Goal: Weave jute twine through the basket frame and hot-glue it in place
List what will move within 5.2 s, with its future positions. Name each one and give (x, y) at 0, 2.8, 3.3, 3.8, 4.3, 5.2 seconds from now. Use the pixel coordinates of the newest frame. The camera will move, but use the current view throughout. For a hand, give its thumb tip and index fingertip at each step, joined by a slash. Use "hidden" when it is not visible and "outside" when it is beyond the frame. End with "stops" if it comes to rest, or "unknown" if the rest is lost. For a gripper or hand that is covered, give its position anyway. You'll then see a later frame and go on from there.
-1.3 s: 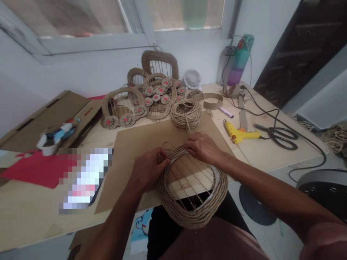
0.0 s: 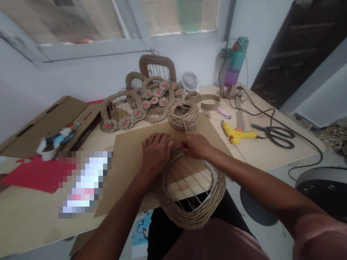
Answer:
yellow hot glue gun: (235, 134) (235, 134) (235, 134) (235, 134) (231, 134) (219, 164)
right hand: (184, 149)/(184, 150) outside/(132, 230) (225, 176)/(220, 164) (273, 142)/(269, 139) (242, 139)/(232, 132) (222, 173)/(209, 153)

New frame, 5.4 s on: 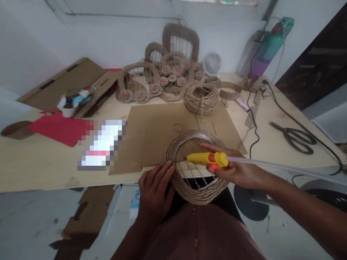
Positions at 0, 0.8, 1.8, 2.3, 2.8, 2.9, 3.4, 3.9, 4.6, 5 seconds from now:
yellow hot glue gun: (208, 159) (190, 151) (191, 149) (191, 148) (192, 148) (193, 148) (192, 148) (193, 158) (198, 162) (197, 166)
left hand: (170, 182)/(175, 166) (169, 181)/(173, 168) (165, 179)/(170, 162) (169, 174)/(176, 159) (168, 164)/(174, 148) (166, 162)/(171, 146) (167, 156)/(174, 145) (167, 157)/(172, 142) (169, 174)/(170, 157) (173, 177)/(173, 161)
right hand: (208, 168)/(198, 146) (188, 159)/(184, 143) (187, 157)/(186, 146) (188, 156)/(185, 145) (187, 157)/(187, 145) (188, 156)/(187, 145) (187, 156)/(187, 146) (188, 166)/(189, 154) (193, 171)/(192, 158) (192, 174)/(191, 163)

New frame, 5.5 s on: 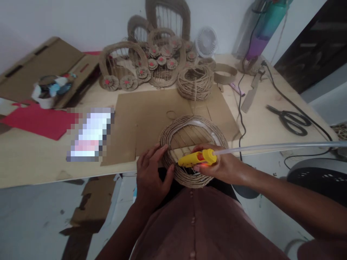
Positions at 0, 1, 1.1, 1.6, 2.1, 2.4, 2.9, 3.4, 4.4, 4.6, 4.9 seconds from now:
yellow hot glue gun: (198, 158) (221, 165) (224, 163) (232, 157) (245, 134) (271, 124) (260, 114) (248, 117) (242, 117) (242, 116) (240, 115)
left hand: (171, 165)/(168, 148) (172, 165)/(168, 148) (172, 165)/(168, 148) (172, 165)/(168, 148) (171, 164)/(167, 147) (170, 164)/(168, 146) (157, 160)/(153, 142) (163, 158)/(165, 142) (164, 144)/(165, 128) stops
right hand: (194, 169)/(192, 154) (220, 180)/(214, 168) (223, 177)/(218, 167) (232, 169)/(228, 161) (241, 147)/(237, 140) (258, 127)/(253, 134) (257, 116)/(262, 99) (250, 118)/(244, 104) (242, 116)/(232, 103) (246, 119)/(233, 101) (249, 121)/(235, 102)

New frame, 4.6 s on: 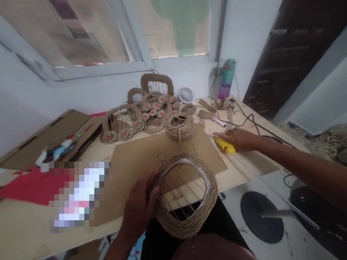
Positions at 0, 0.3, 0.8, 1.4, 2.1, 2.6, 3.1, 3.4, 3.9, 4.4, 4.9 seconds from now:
yellow hot glue gun: (224, 145) (223, 144) (226, 147) (226, 147) (224, 145) (223, 145) (228, 140) (218, 159) (182, 176) (181, 178) (185, 171)
left hand: (155, 190)/(155, 173) (156, 189)/(154, 173) (160, 175)/(153, 163) (162, 169)/(162, 166) (163, 161)/(164, 159) (179, 159)/(180, 156) (180, 156)/(181, 156) (176, 153)/(176, 153) (175, 151)/(177, 150) (152, 173)/(157, 168) (153, 177)/(159, 171)
right hand: (228, 148)/(213, 134) (232, 149)/(216, 135) (197, 169)/(188, 167) (179, 157)/(180, 157) (209, 140)/(201, 138) (234, 148)/(226, 142) (233, 152)/(229, 143) (211, 171)/(210, 169) (179, 186)/(184, 186) (179, 185)/(183, 185) (181, 179)/(187, 178)

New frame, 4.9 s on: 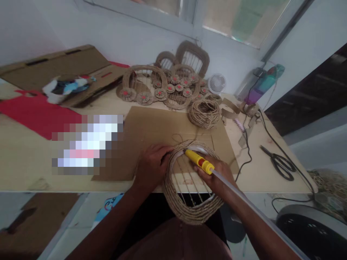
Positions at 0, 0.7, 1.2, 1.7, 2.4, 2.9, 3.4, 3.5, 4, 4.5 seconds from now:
yellow hot glue gun: (200, 161) (203, 161) (202, 161) (204, 159) (219, 162) (226, 165) (235, 170) (236, 171) (254, 171) (258, 148)
right hand: (196, 167)/(200, 169) (200, 165)/(205, 168) (199, 166)/(204, 168) (203, 164)/(207, 167) (215, 167)/(219, 171) (220, 171)/(225, 175) unknown

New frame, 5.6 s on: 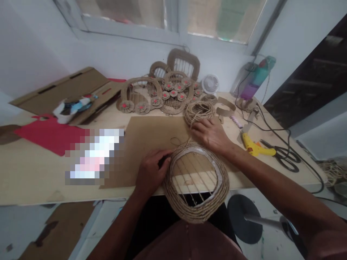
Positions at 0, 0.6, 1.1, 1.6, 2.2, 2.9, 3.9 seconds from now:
left hand: (169, 158)/(172, 153) (173, 157)/(174, 151) (173, 156)/(174, 151) (181, 154)/(181, 147) (182, 152)/(183, 147) (181, 149)/(183, 145) (156, 146)/(159, 156)
right hand: (194, 135)/(190, 133) (199, 130)/(201, 135) (204, 142)/(209, 147) (201, 141)/(204, 145) (201, 141)/(204, 146) (203, 142)/(205, 146) (199, 148)/(200, 148)

